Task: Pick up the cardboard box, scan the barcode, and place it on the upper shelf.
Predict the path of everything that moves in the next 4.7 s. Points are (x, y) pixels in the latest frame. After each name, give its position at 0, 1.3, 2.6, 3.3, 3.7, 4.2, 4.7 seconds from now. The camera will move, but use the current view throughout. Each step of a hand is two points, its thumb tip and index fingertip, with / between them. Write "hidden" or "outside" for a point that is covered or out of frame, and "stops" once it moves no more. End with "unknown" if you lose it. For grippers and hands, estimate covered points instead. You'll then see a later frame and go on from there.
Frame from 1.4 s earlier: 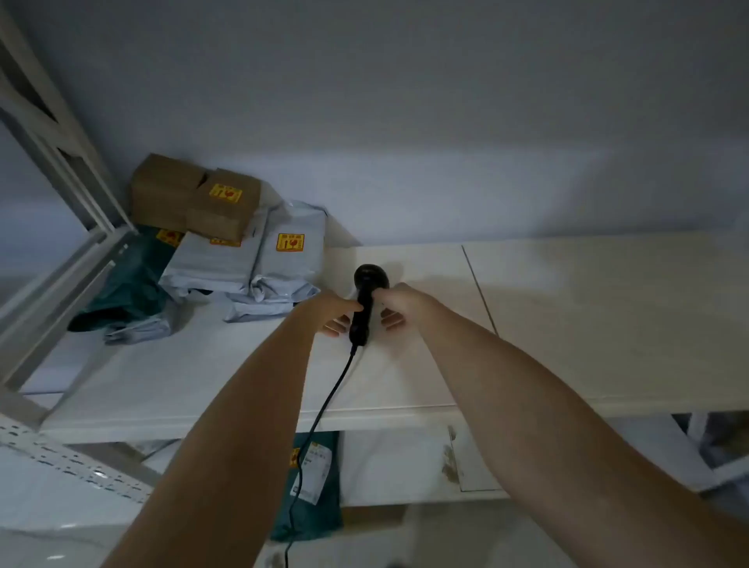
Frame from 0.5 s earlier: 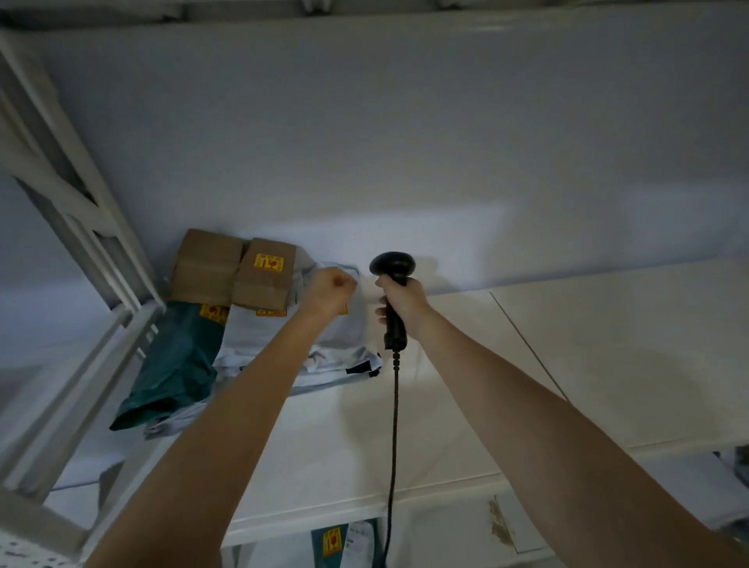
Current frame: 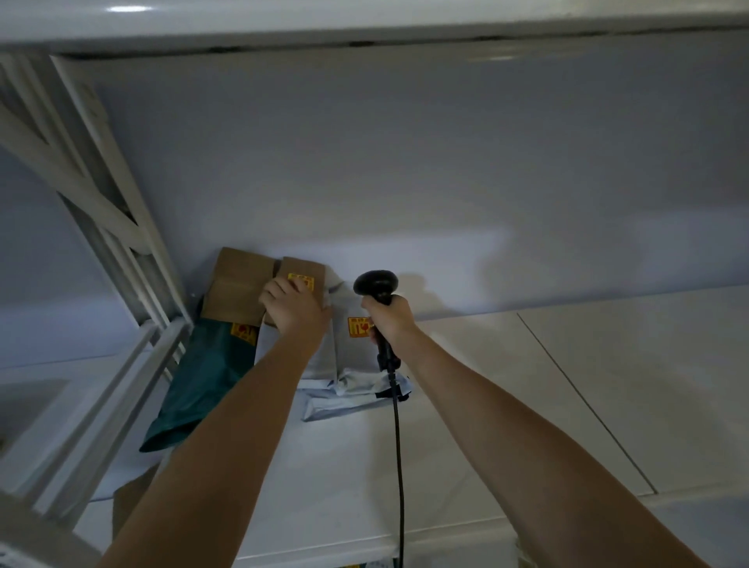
black handheld barcode scanner: (382, 314) (458, 320) (513, 331) (480, 393) (485, 400) (471, 389) (471, 389)
flat cardboard box with fragile stickers: (300, 285) (400, 293) (393, 308) (414, 344) (403, 357) (318, 416) hidden
left hand: (328, 301)/(285, 282) (397, 305)/(379, 295) (387, 319)/(369, 303) (412, 343)/(404, 348) (395, 353)/(392, 366) (284, 443)/(280, 411) unknown
right hand: (364, 304)/(368, 311) (426, 302)/(422, 306) (488, 333)/(490, 327) (462, 370)/(467, 390) (457, 370)/(486, 354) (334, 477)/(345, 396) unknown

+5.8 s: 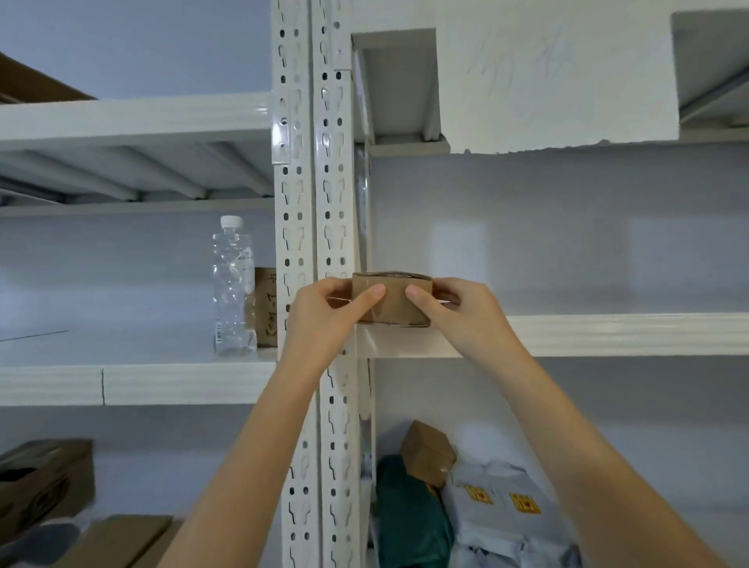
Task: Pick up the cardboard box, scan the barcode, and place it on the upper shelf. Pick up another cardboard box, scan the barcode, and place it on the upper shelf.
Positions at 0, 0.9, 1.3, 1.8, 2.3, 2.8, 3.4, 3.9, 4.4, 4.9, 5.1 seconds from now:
cube-shaped cardboard box: (427, 453) (427, 453) (427, 453) (427, 453) (429, 452) (427, 453) (460, 446) (477, 437) (496, 445) (527, 470) (521, 463)
left hand: (380, 285)/(367, 284) (360, 296)/(348, 294) (453, 388)/(449, 392) (451, 480)/(446, 480) (433, 446)/(411, 450) (429, 437)/(413, 456) (466, 442)/(440, 419) (503, 469)/(482, 429) (500, 442)/(494, 450) (525, 469)/(518, 468) (521, 465)/(515, 468)
right hand: (408, 285)/(408, 285) (424, 303)/(432, 292) (490, 384)/(486, 382) (513, 487)/(512, 483) (458, 455)/(461, 457) (457, 459)/(458, 464) (473, 434)/(474, 451) (506, 419)/(498, 447) (517, 444)/(508, 447) (552, 459)/(537, 461) (598, 493)/(610, 507)

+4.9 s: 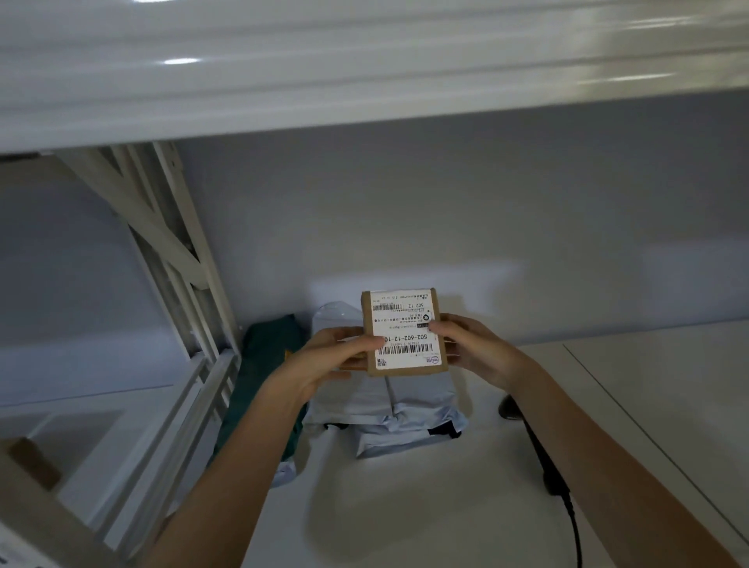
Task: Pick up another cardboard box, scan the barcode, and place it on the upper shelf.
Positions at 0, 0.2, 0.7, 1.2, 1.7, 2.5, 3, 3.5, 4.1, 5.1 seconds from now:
black handheld barcode scanner: (536, 443) (536, 443) (540, 436) (487, 390) (481, 382) (518, 386) (512, 431) stops
cube-shaped cardboard box: (404, 331) (398, 323) (401, 316) (400, 315) (397, 313) (403, 313) (427, 334) (415, 373) (385, 562) hidden
left hand: (384, 342)/(382, 337) (382, 335)/(380, 336) (391, 333)/(380, 325) (396, 332)/(385, 326) (393, 334)/(383, 323) (399, 327)/(389, 329) (414, 336)/(405, 344) (377, 357)/(385, 373) outside unknown
right hand: (427, 322)/(411, 323) (488, 347)/(500, 357) (518, 432)/(524, 439) (466, 397)/(474, 407) (461, 390)/(471, 403) (493, 380)/(502, 383) (488, 412)/(501, 425) (434, 424)/(445, 349) unknown

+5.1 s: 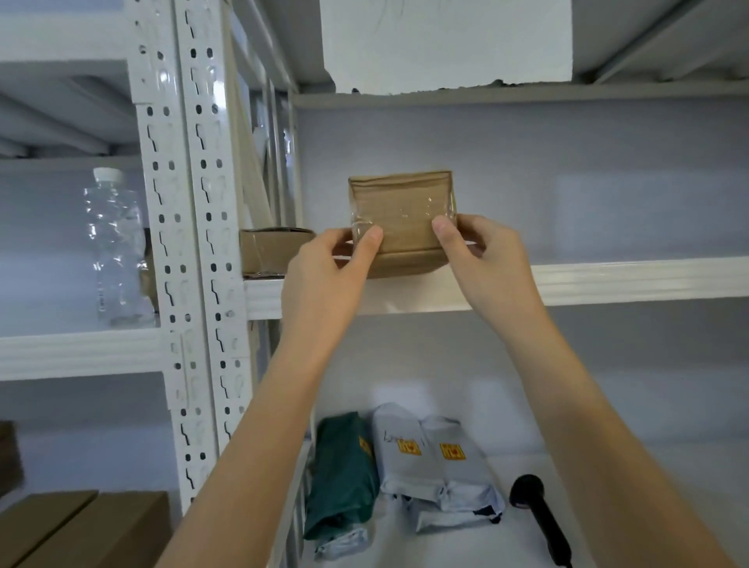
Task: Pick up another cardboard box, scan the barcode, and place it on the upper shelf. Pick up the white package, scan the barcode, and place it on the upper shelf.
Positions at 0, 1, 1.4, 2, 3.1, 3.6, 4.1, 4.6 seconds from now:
cube-shaped cardboard box: (403, 223) (368, 244) (368, 244) hidden hidden hidden hidden hidden
wide white plastic package: (458, 463) (458, 463) (458, 463) (458, 463) (458, 446) (472, 427) (482, 433) (498, 447)
left hand: (376, 225)/(367, 229) (351, 282)/(344, 266) (406, 468)/(395, 458) (447, 489)/(444, 475) (434, 473)/(426, 469) (450, 424)/(448, 437) (463, 431)/(463, 441) (471, 448)/(467, 447)
right hand: (434, 217)/(425, 218) (468, 279)/(459, 267) (467, 464)/(476, 454) (444, 477)/(475, 470) (435, 489)/(475, 461) (476, 439)/(472, 448) (509, 434)/(492, 438) (516, 450)/(508, 455)

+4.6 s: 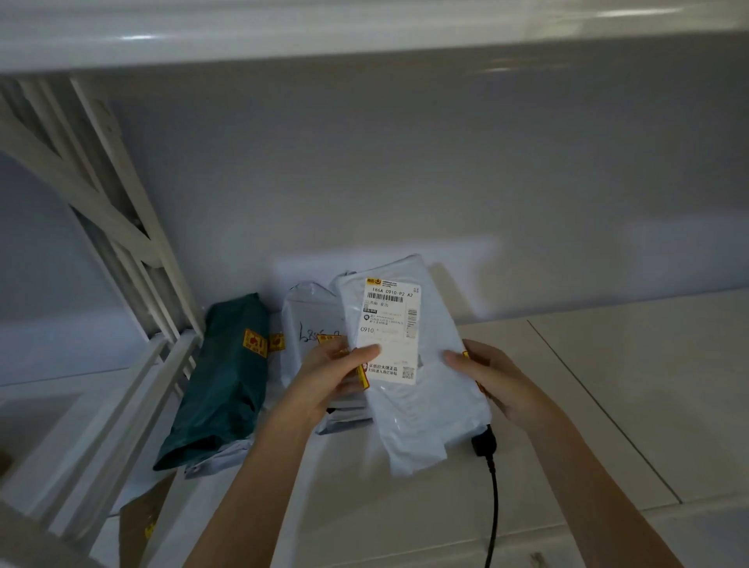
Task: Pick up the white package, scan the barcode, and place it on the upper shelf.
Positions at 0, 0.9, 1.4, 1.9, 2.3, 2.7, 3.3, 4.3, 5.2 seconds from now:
black handheld barcode scanner: (482, 433) (505, 357) (432, 349) (444, 351) (494, 364) (459, 367) (505, 374) (479, 409) (479, 409)
wide white plastic package: (410, 360) (377, 340) (384, 327) (388, 331) (393, 335) (387, 333) (380, 353) (387, 527) hidden
left hand: (379, 351)/(377, 346) (360, 353)/(350, 341) (387, 351)/(370, 336) (389, 356)/(369, 339) (388, 358)/(371, 337) (395, 366)/(377, 342) (359, 353)/(344, 351) (295, 464)/(329, 468) unknown
right hand: (441, 353)/(432, 354) (480, 368)/(482, 360) (406, 361)/(421, 361) (422, 372)/(431, 364) (463, 383)/(463, 369) (433, 389)/(442, 389) (489, 362)/(497, 376) outside/(459, 466) unknown

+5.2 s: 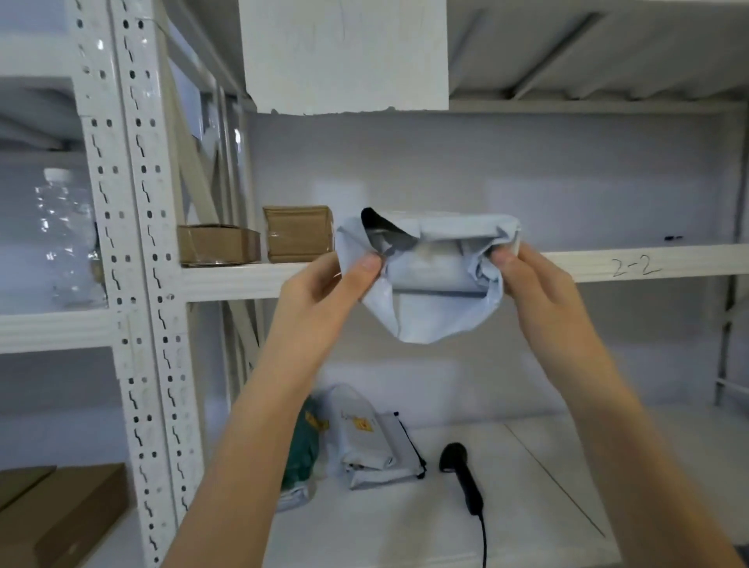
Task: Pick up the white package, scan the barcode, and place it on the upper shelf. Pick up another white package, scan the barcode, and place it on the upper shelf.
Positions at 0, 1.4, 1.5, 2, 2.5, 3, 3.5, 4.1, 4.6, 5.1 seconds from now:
black handheld barcode scanner: (463, 474) (463, 474) (463, 474) (463, 474) (463, 474) (463, 474) (463, 474) (467, 442) (434, 413) (455, 420)
wide white plastic package: (428, 272) (398, 243) (398, 243) hidden hidden hidden hidden hidden hidden hidden
white plastic package with handwriting: (357, 429) (357, 429) (357, 429) (355, 421) (380, 410) (401, 425) (409, 419) stops
left hand: (376, 251)/(385, 272) (356, 370)/(358, 369) (345, 411)/(344, 410) (354, 441)/(338, 445) (383, 434)/(360, 417) (375, 421)/(354, 419) (397, 437)/(394, 432) (393, 442)/(385, 434) (402, 446)/(391, 439) (401, 445)/(391, 437)
right hand: (493, 251)/(464, 267) (442, 365)/(437, 363) (417, 411)/(418, 409) (380, 446)/(385, 456) (366, 398)/(375, 413) (411, 421)/(409, 422) (457, 417)/(460, 416) (454, 438)/(455, 442) (423, 415)/(428, 421) (443, 418)/(446, 427)

